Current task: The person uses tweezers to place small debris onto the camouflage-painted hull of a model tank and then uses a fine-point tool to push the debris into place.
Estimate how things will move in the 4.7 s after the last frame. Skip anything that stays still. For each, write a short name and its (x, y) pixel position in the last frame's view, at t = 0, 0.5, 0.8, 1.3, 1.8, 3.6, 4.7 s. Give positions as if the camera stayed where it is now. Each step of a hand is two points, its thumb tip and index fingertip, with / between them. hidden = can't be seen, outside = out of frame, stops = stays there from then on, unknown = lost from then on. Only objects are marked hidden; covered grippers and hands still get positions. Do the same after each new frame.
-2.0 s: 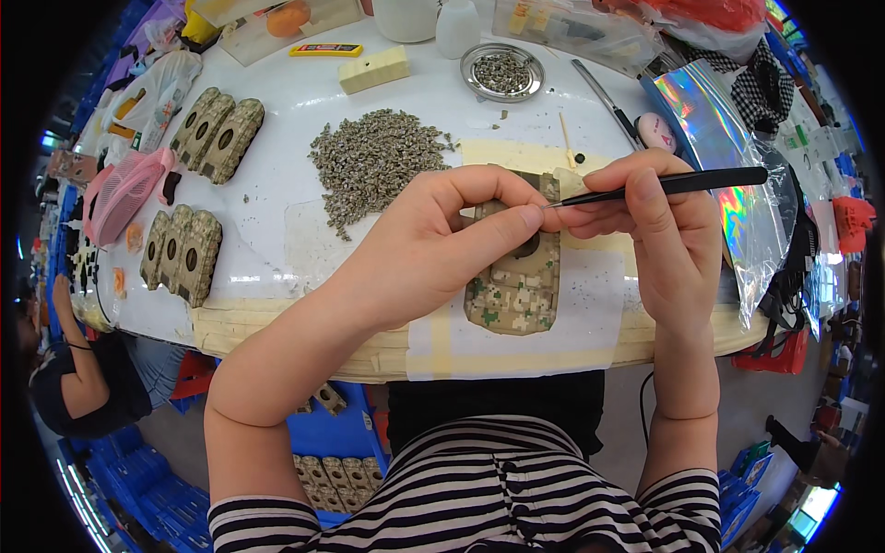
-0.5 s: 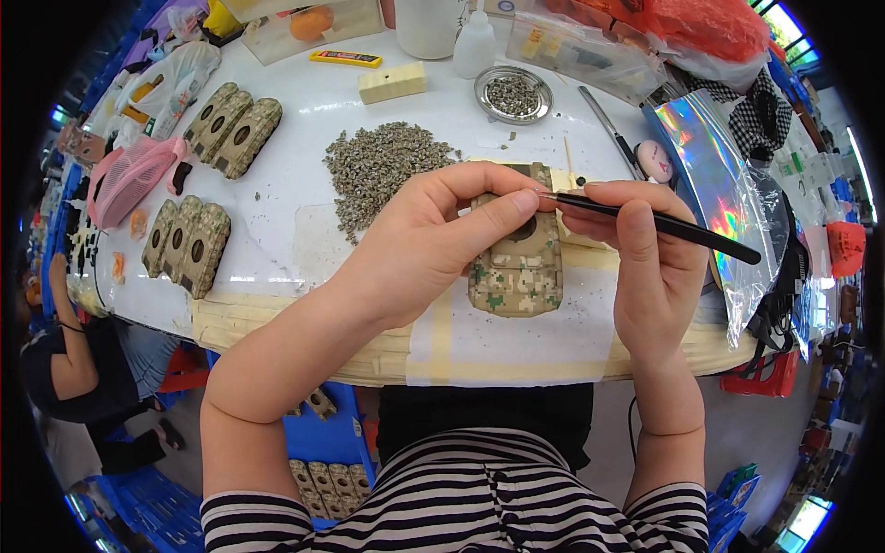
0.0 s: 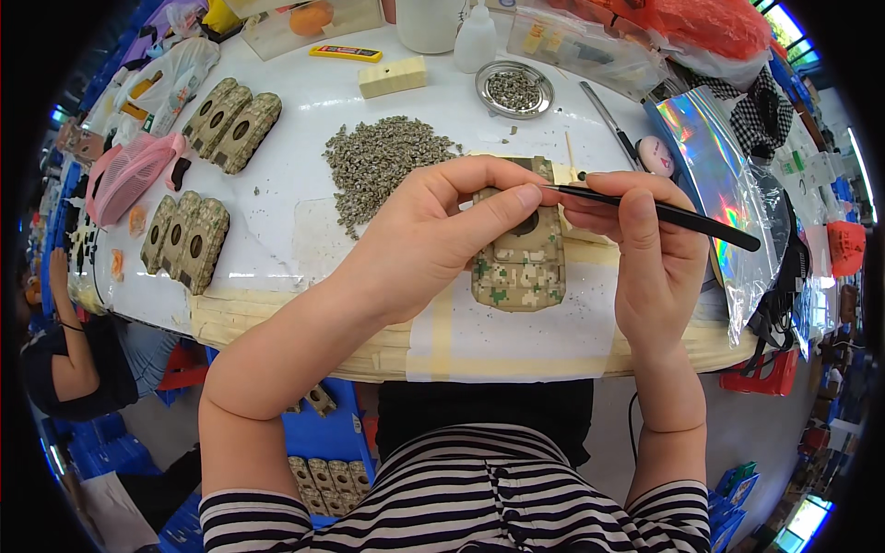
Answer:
camouflage model tank hull: (517, 234) (518, 235) (518, 236) (513, 227) (508, 223) (508, 220) (503, 203)
black tweezers: (655, 210) (653, 206) (654, 207) (672, 227) (655, 248) hidden (691, 214)
right hand: (632, 193)/(594, 182) (631, 189)/(594, 178) (634, 191)/(594, 181) (672, 215)/(621, 200) (626, 246)/(593, 234) unknown

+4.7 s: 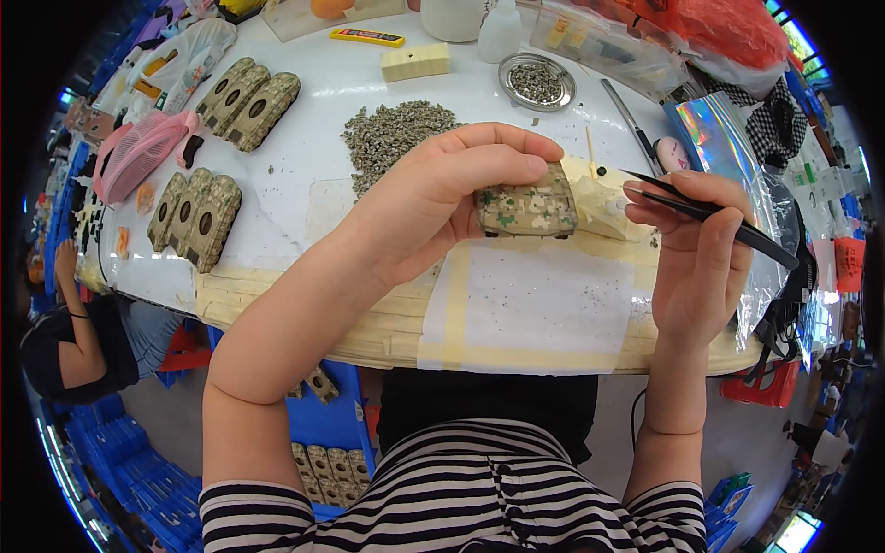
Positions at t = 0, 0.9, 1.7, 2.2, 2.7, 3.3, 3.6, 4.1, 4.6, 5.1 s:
camouflage model tank hull: (526, 191) (524, 185) (533, 223) (534, 228) (535, 230) (531, 220) (528, 207) (540, 210) stops
black tweezers: (711, 213) (691, 252) (695, 266) (678, 268) (678, 266) (702, 258) (667, 248) (632, 342) (587, 344) (589, 347)
left hand: (535, 162)/(556, 156) (535, 154)/(547, 150) (555, 208)/(568, 193) (557, 215)/(570, 198) (557, 217)/(570, 200) (555, 204)/(568, 189) (550, 188)/(565, 171) (572, 168)/(583, 161) stops
right hand: (730, 212)/(678, 173) (662, 199)/(663, 185) (648, 245)/(646, 231) (632, 244)/(624, 235) (633, 236)/(626, 234) (678, 200)/(682, 203) (635, 201)/(647, 192) (606, 336)/(646, 280) (539, 340)/(552, 326) (541, 343)/(552, 334)

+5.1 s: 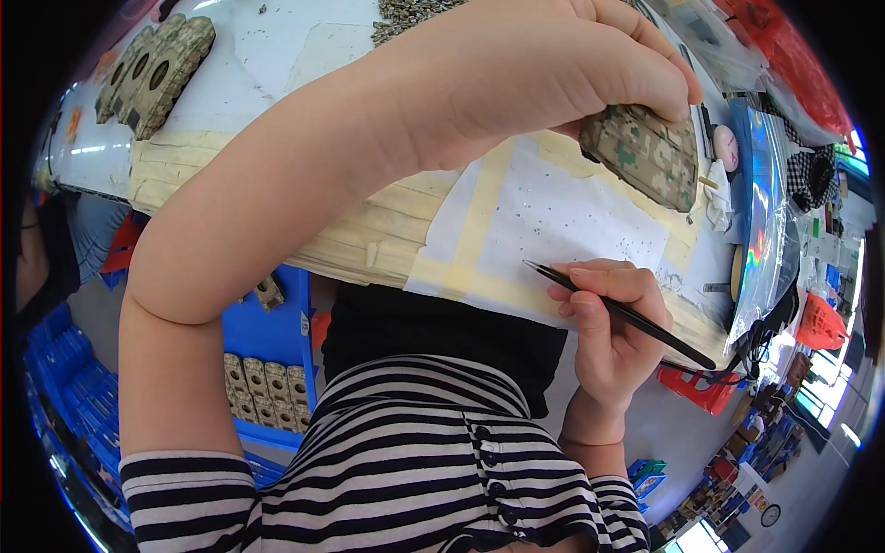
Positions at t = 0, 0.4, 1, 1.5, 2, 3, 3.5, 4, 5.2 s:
camouflage model tank hull: (643, 134) (644, 138) (646, 139) (645, 140) (644, 141) (627, 112) (625, 146) (617, 144) (611, 110)
black tweezers: (619, 310) (630, 302) (630, 287) (630, 286) (630, 286) (770, 308) (769, 203) (755, 192) (685, 260)
left hand: (722, 110)/(695, 107) (715, 114)/(687, 107) (717, 108)/(699, 112) (716, 115)/(695, 113) (714, 113)/(692, 112) (670, 97)/(673, 91) (671, 140)/(673, 134) (658, 128)/(664, 129) (657, 79)/(661, 88)
right hand: (564, 290)/(579, 283) (580, 282)/(591, 272) (581, 260)/(587, 254) (584, 258)/(588, 255) (584, 260)/(590, 254) (774, 298)/(746, 271) (773, 183)/(731, 178) (764, 174)/(718, 168) (660, 245)/(643, 247)

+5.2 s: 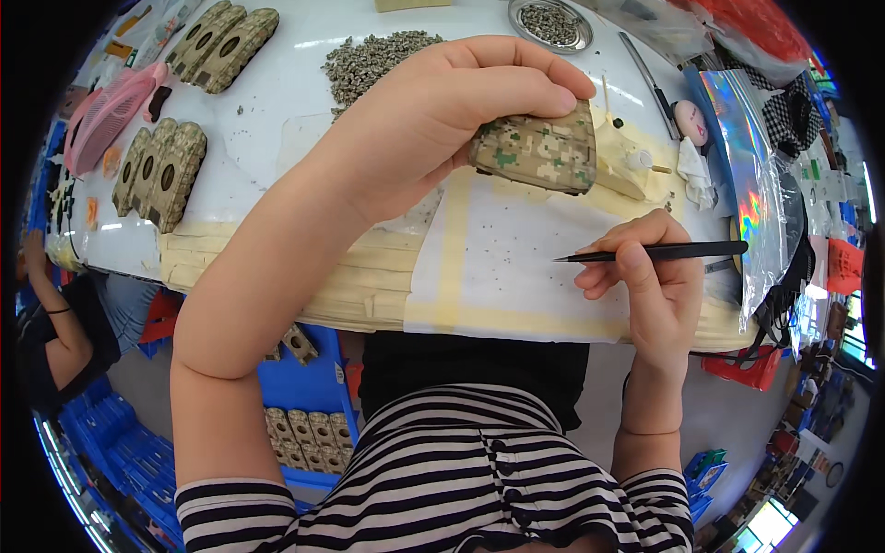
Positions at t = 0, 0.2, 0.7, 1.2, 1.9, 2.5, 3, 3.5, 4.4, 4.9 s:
camouflage model tank hull: (536, 135) (539, 140) (548, 145) (547, 148) (546, 142) (550, 111) (558, 112) (556, 101) (538, 178) (539, 180)
black tweezers: (654, 252) (654, 265) (617, 280) (615, 277) (614, 278) (557, 262) (558, 248) (586, 252) (728, 210) (725, 221)
left hand: (564, 92)/(582, 94) (575, 97)/(589, 99) (578, 94)/(596, 97) (573, 92)/(600, 97) (567, 79)/(595, 86) (563, 40)/(593, 54) (591, 47)/(598, 65) (582, 46)/(588, 50) (568, 173)/(584, 173) (570, 173)/(585, 170)
right hand: (624, 244)/(612, 250) (611, 252)/(607, 253) (561, 274)/(563, 265) (563, 270)/(561, 262) (563, 270)/(565, 259) (490, 246)/(501, 228) (494, 236)/(503, 222) (533, 236)/(538, 218) (665, 189)/(665, 171) (653, 211)/(663, 174)

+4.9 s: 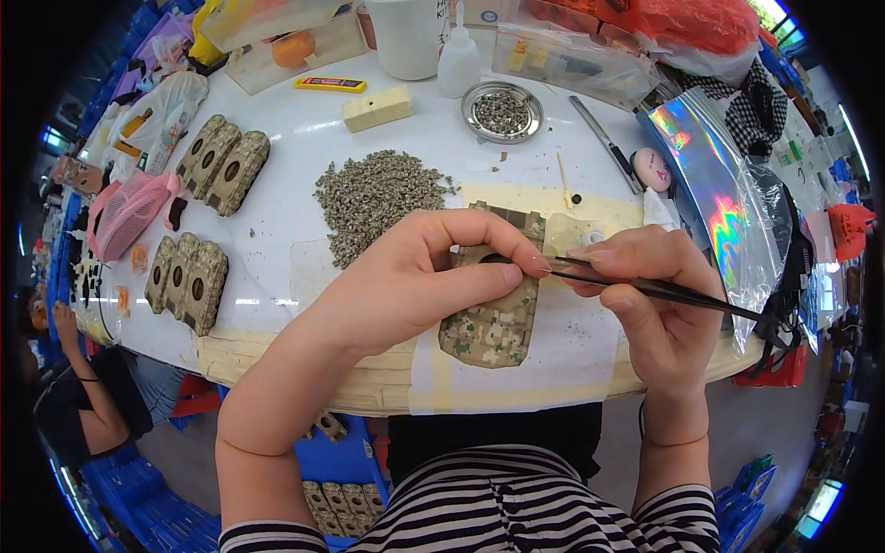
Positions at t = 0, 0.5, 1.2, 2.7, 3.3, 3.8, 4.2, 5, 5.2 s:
camouflage model tank hull: (494, 288) (493, 288) (493, 284) (484, 274) (479, 263) (483, 267) (481, 268) stops
black tweezers: (661, 289) (621, 359) (603, 359) (673, 264) (649, 248) (643, 259) (647, 266) (640, 266) (637, 268)
left hand: (517, 278)/(533, 269) (515, 275)/(538, 260) (515, 274)/(537, 260) (511, 247)/(532, 208) (504, 245)/(535, 206) (508, 243)/(542, 213) (506, 243)/(538, 213) unknown
right hand: (588, 299)/(597, 262) (548, 331)/(575, 307) (546, 317)/(571, 316) (666, 258)/(634, 251) (587, 266)/(566, 261) (577, 277)/(561, 271) (571, 288)/(564, 280) (572, 288)/(559, 276) (570, 289)/(558, 276)

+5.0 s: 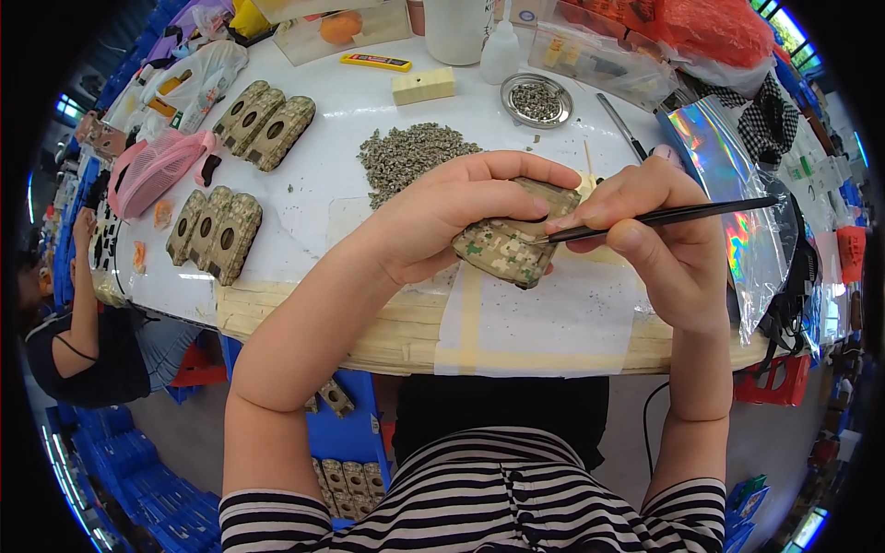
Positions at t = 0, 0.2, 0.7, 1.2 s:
right hand: (605, 233)/(593, 224) (603, 234)/(591, 225) (608, 236)/(594, 226) (623, 234)/(598, 219)

